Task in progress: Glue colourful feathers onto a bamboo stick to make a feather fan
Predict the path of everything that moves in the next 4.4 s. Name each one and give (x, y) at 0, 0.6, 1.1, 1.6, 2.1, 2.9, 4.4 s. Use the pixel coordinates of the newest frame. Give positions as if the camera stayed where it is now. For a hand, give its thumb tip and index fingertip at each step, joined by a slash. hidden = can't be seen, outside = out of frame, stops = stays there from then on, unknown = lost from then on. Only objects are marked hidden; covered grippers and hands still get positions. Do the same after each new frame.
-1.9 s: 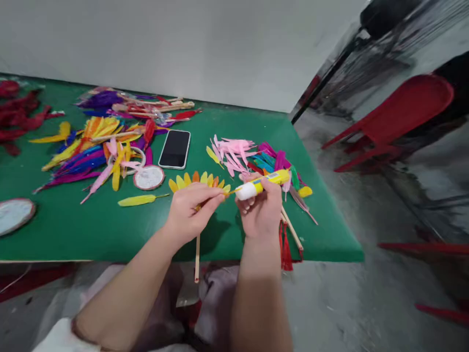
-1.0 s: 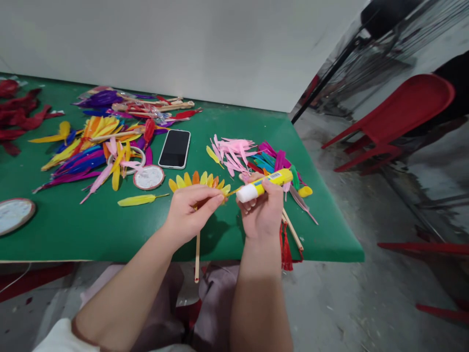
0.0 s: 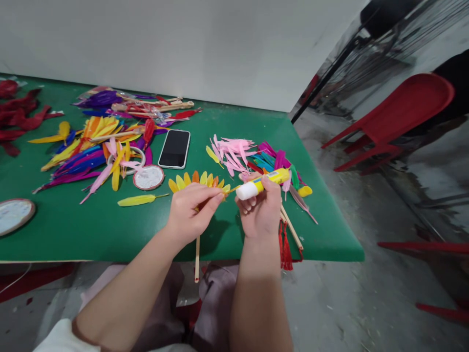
left hand: (222, 196)/(226, 199) (224, 201)/(230, 198) (221, 196)/(227, 190) (225, 200)/(234, 194) (225, 197)/(231, 191) (216, 189)/(220, 187) (227, 198)/(234, 191)

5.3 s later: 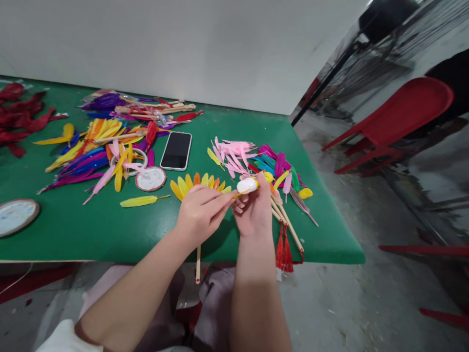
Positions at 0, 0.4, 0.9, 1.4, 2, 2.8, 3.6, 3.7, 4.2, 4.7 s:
orange feather: (224, 198) (218, 195) (222, 198) (205, 188) (213, 195) stops
left hand: (229, 201)/(237, 195) (223, 195)/(228, 189) (227, 201)/(235, 195) (212, 185)/(217, 182) (223, 192)/(226, 189) (217, 190)/(221, 192) (218, 192)/(222, 193) (216, 189)/(220, 190) (222, 197)/(226, 197) (219, 194)/(224, 190)
right hand: (262, 169)/(249, 188) (261, 170)/(251, 188) (259, 171)/(251, 185) (252, 180)/(248, 176) (259, 172)/(249, 185) stops

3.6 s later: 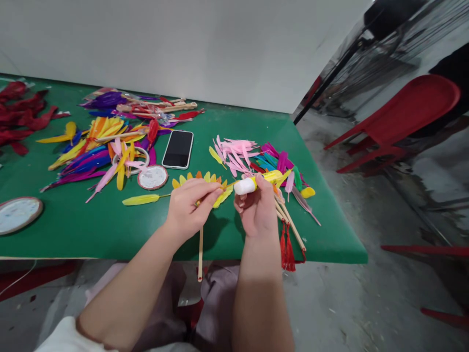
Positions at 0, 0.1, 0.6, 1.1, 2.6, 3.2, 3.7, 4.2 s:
yellow glue stick with white tip: (257, 182) (257, 182) (257, 182) (256, 181) (265, 180) (268, 181) (276, 155) (233, 164)
orange feather: (213, 192) (211, 191) (215, 196) (214, 192) (177, 149) (196, 162) (194, 174) (193, 183)
left hand: (220, 191)/(224, 191) (218, 188)/(222, 188) (224, 196)/(227, 196) (220, 192)/(225, 189) (181, 146)/(181, 147) (201, 159)/(202, 162) (201, 165)/(204, 157) (203, 174)/(209, 168)
right hand: (257, 172)/(249, 182) (257, 171)/(249, 182) (257, 171)/(248, 182) (258, 169)/(248, 183) (272, 167)/(257, 182) (272, 168)/(260, 180) (260, 151)/(260, 145) (238, 152)/(226, 166)

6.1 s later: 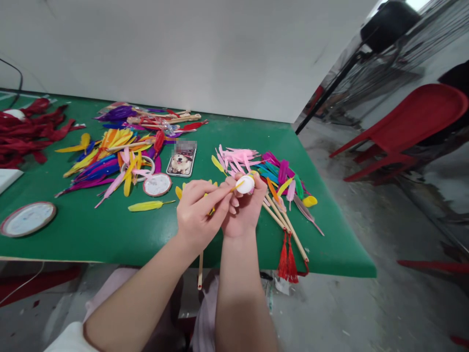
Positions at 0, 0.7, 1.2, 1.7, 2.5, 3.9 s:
yellow glue stick with white tip: (248, 182) (248, 182) (249, 181) (250, 181) (250, 181) (239, 177)
orange feather: (220, 200) (218, 196) (221, 197) (222, 198) (221, 198) (206, 191)
left hand: (226, 196)/(231, 189) (222, 194)/(231, 184) (224, 196)/(228, 189) (225, 198)/(229, 191) (227, 197)/(230, 192) (216, 187)/(220, 187)
right hand: (256, 173)/(242, 179) (256, 172)/(242, 178) (258, 169)/(241, 179) (258, 169)/(244, 182) (258, 168)/(242, 182) (242, 170)/(231, 176)

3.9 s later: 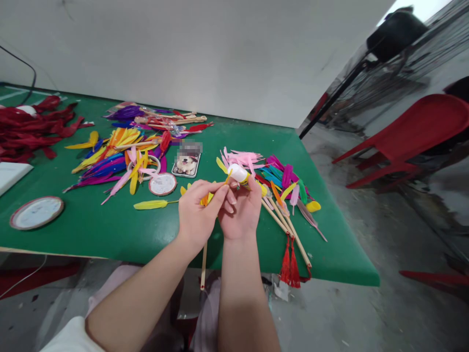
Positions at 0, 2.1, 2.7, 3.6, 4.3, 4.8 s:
yellow glue stick with white tip: (247, 180) (257, 186) (254, 187) (254, 187) (263, 185) (262, 185)
left hand: (225, 189)/(228, 189) (227, 198)/(231, 192) (227, 196)/(232, 192) (226, 198)/(231, 194) (219, 194)/(224, 189) (214, 188)/(217, 183)
right hand: (250, 173)/(239, 179) (266, 173)/(251, 196) (263, 172)/(249, 195) (262, 172)/(249, 195) (262, 175)/(252, 179) (261, 177)/(251, 186)

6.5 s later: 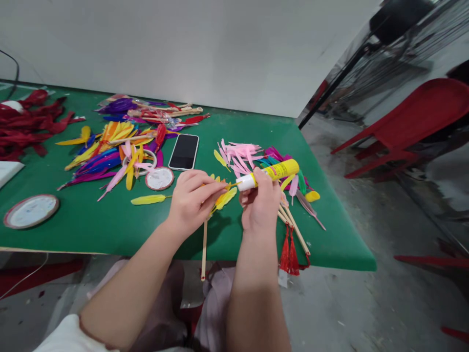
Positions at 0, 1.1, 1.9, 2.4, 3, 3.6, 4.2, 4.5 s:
yellow glue stick with white tip: (267, 174) (270, 175) (269, 175) (268, 176) (258, 177) (257, 178) (255, 178) (253, 178)
right hand: (257, 165)/(257, 177) (257, 166)/(260, 177) (257, 166)/(259, 177) (260, 166)/(254, 172) (255, 161)/(251, 184) (256, 162)/(250, 187) (256, 160)/(248, 187) (256, 160)/(247, 187)

